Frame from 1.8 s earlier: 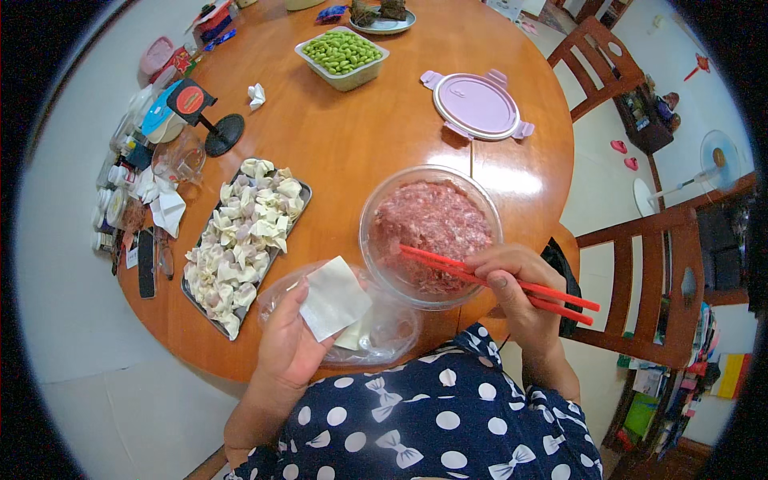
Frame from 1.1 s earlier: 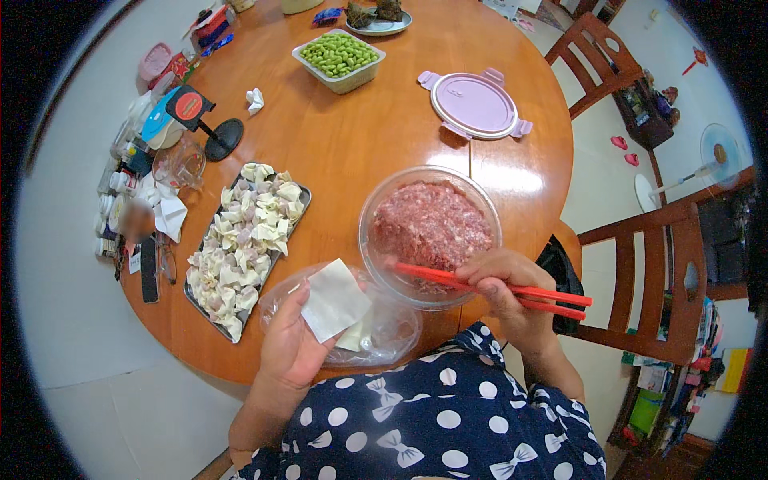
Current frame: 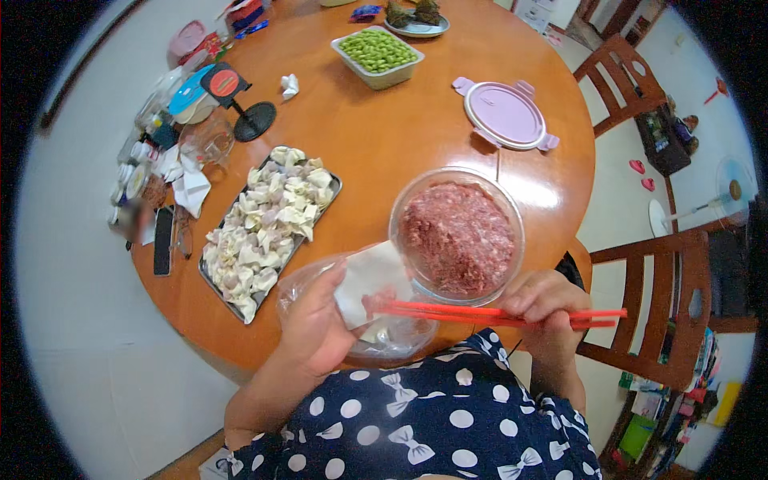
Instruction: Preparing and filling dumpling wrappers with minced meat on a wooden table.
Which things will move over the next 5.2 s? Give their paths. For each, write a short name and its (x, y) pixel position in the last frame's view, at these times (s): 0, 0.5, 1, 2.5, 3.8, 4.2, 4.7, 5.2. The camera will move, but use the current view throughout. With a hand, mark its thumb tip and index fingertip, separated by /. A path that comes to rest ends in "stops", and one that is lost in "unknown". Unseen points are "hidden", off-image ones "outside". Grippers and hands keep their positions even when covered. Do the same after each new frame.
pair of red chopsticks: (498, 316) (499, 301) (488, 336) (438, 372) (484, 307) (492, 305) (500, 299) (502, 297)
square dumpling wrapper: (372, 284) (368, 301) (346, 281) hidden hidden hidden hidden hidden
left hand: (338, 265)/(371, 254) (347, 260)/(381, 270) (353, 280)/(354, 249) (323, 244)/(341, 250) (359, 337)/(364, 318) (364, 331)/(361, 326) stops
right hand: (558, 320)/(522, 315) (524, 285)/(501, 297) (520, 379)/(501, 352) (427, 398)/(420, 384) (529, 367)/(514, 329) (534, 358)/(512, 328) (544, 355)/(525, 323) (547, 350)/(524, 319)

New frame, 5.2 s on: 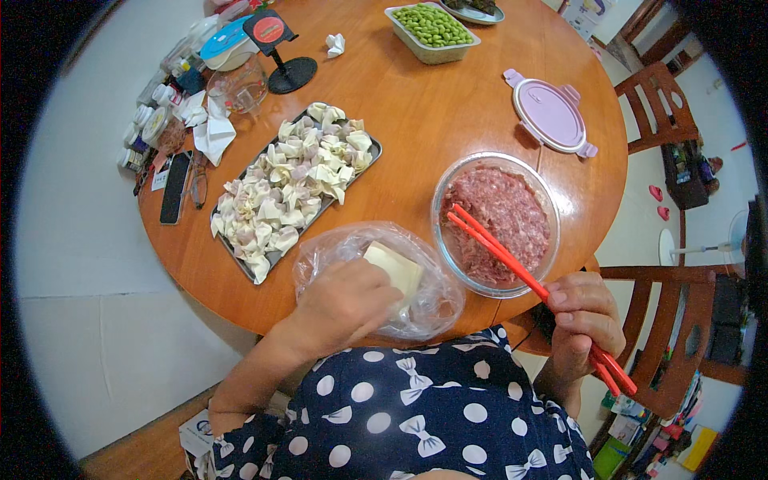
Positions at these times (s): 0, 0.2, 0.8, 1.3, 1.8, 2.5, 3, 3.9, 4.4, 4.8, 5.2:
pair of red chopsticks: (544, 293) (543, 295) (550, 293) (551, 296) (513, 298) (535, 309) (544, 275) (544, 296) (516, 298) (547, 308) (544, 310)
square dumpling wrapper: (394, 271) (392, 271) (349, 256) (352, 261) (390, 279) (392, 276) (390, 274) (383, 261) stops
left hand: (388, 312)/(387, 302) (387, 311)/(387, 302) (322, 233)/(342, 237) (324, 236)/(357, 226) (378, 254)/(402, 247) (377, 253)/(401, 244) (373, 249)/(398, 242) (351, 237)/(387, 232) (355, 238)/(391, 236) stops
right hand: (581, 353)/(559, 318) (580, 354)/(562, 320) (583, 346)/(567, 314) (562, 334)/(552, 294) (493, 303)/(501, 291) (517, 311)/(520, 297) (562, 270)/(545, 264) (550, 337)/(546, 316) (496, 298)/(503, 289) (526, 317)/(532, 304) (521, 316)/(527, 303)

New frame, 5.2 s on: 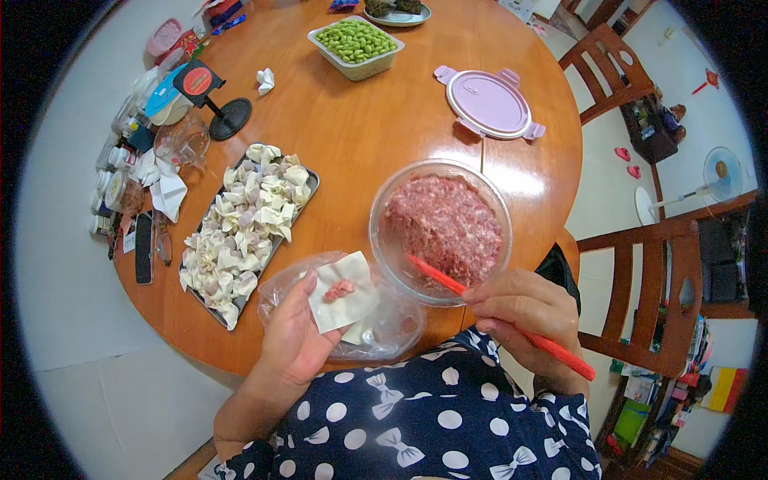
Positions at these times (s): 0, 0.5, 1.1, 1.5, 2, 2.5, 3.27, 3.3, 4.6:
pair of red chopsticks: (500, 312) (503, 308) (468, 307) (481, 319) (482, 326) (457, 338) (425, 371) (424, 371) (486, 297)
square dumpling wrapper: (342, 293) (342, 293) (347, 300) (348, 310) (327, 300) (335, 287) hidden hidden hidden
left hand: (311, 272)/(346, 261) (310, 271)/(346, 261) (309, 270)/(353, 265) (348, 298)/(358, 277) (325, 295)/(314, 251) (326, 268)/(350, 255) (296, 256)/(314, 246) (291, 252)/(310, 244) (355, 339)/(358, 323)
right hand: (478, 322)/(481, 308) (479, 310)/(480, 295) (500, 304)/(477, 307) (491, 336)/(472, 323) (564, 359)/(523, 337) (472, 390)/(460, 352) (422, 407)/(411, 384) (420, 409)/(408, 385) (549, 351)/(518, 316)

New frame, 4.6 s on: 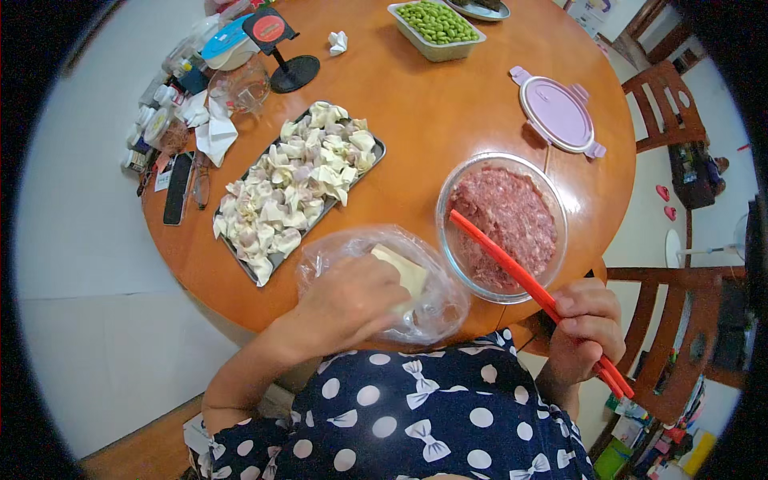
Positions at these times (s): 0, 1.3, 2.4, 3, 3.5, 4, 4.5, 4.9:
pair of red chopsticks: (544, 300) (565, 300) (587, 332) (539, 328) (551, 324) (544, 320) (556, 309) (560, 318)
square dumpling wrapper: (402, 271) (395, 274) (337, 257) (396, 278) (396, 278) (394, 273) (391, 268) (397, 272)
left hand: (394, 319)/(401, 304) (391, 314)/(392, 305) (308, 228)/(352, 215) (369, 247)/(400, 243) (368, 247)/(402, 242) unknown
right hand: (593, 363)/(566, 325) (614, 354)/(586, 322) (619, 365)/(588, 329) (520, 336)/(529, 322) (530, 325)/(537, 315) (524, 326)/(531, 313) (533, 322)/(541, 307) (536, 319)/(543, 308)

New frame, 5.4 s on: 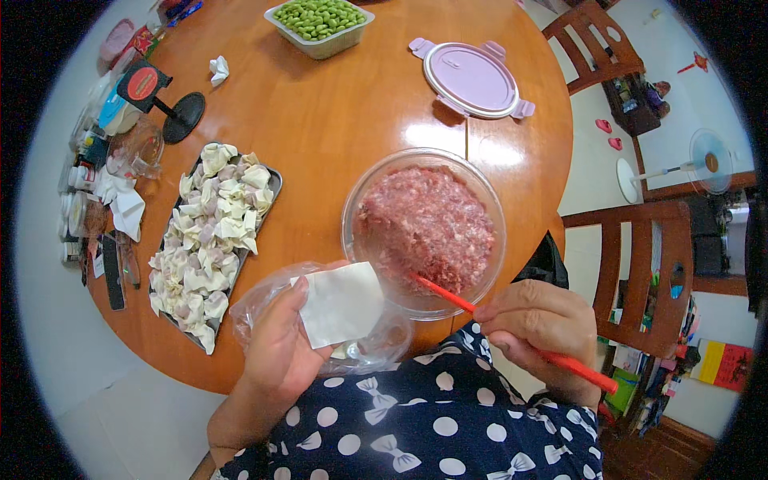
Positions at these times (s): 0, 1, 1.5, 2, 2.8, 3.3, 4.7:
pair of red chopsticks: (516, 331) (518, 310) (539, 326) (527, 291) (440, 347) (467, 331) (444, 356)
square dumpling wrapper: (340, 305) (336, 303) (333, 302) (334, 304) (340, 281) (323, 305) (317, 295)
right hand: (492, 333)/(496, 324) (492, 318)/(494, 304) (515, 333)/(516, 320) (524, 276)/(511, 285) (453, 394)/(455, 377) (517, 372)/(483, 341) (458, 422)/(447, 373)

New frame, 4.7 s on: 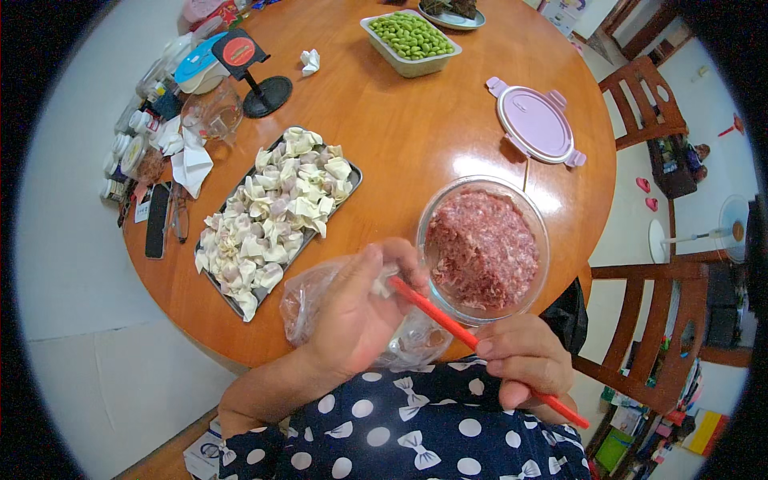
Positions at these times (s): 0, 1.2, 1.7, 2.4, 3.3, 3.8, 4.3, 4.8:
pair of red chopsticks: (487, 350) (488, 339) (506, 316) (548, 313) (526, 340) (543, 341) (546, 321) (548, 321)
square dumpling wrapper: hidden (372, 313) (372, 313) (346, 281) (410, 315) (407, 310) (398, 307) (394, 305)
left hand: (377, 249)/(401, 239) (218, 189)/(238, 182) (371, 340)/(375, 328) (304, 264)/(322, 268) (388, 291)/(411, 288) (374, 282)/(401, 282) (362, 279)/(390, 279) (358, 276)/(383, 271)
right hand: (490, 411)/(487, 366) (504, 412)/(492, 363) (560, 389)/(533, 343) (602, 377)/(568, 336) (506, 356)/(518, 337) (517, 357)/(529, 335) (529, 333)/(536, 316) (525, 328)/(531, 315)

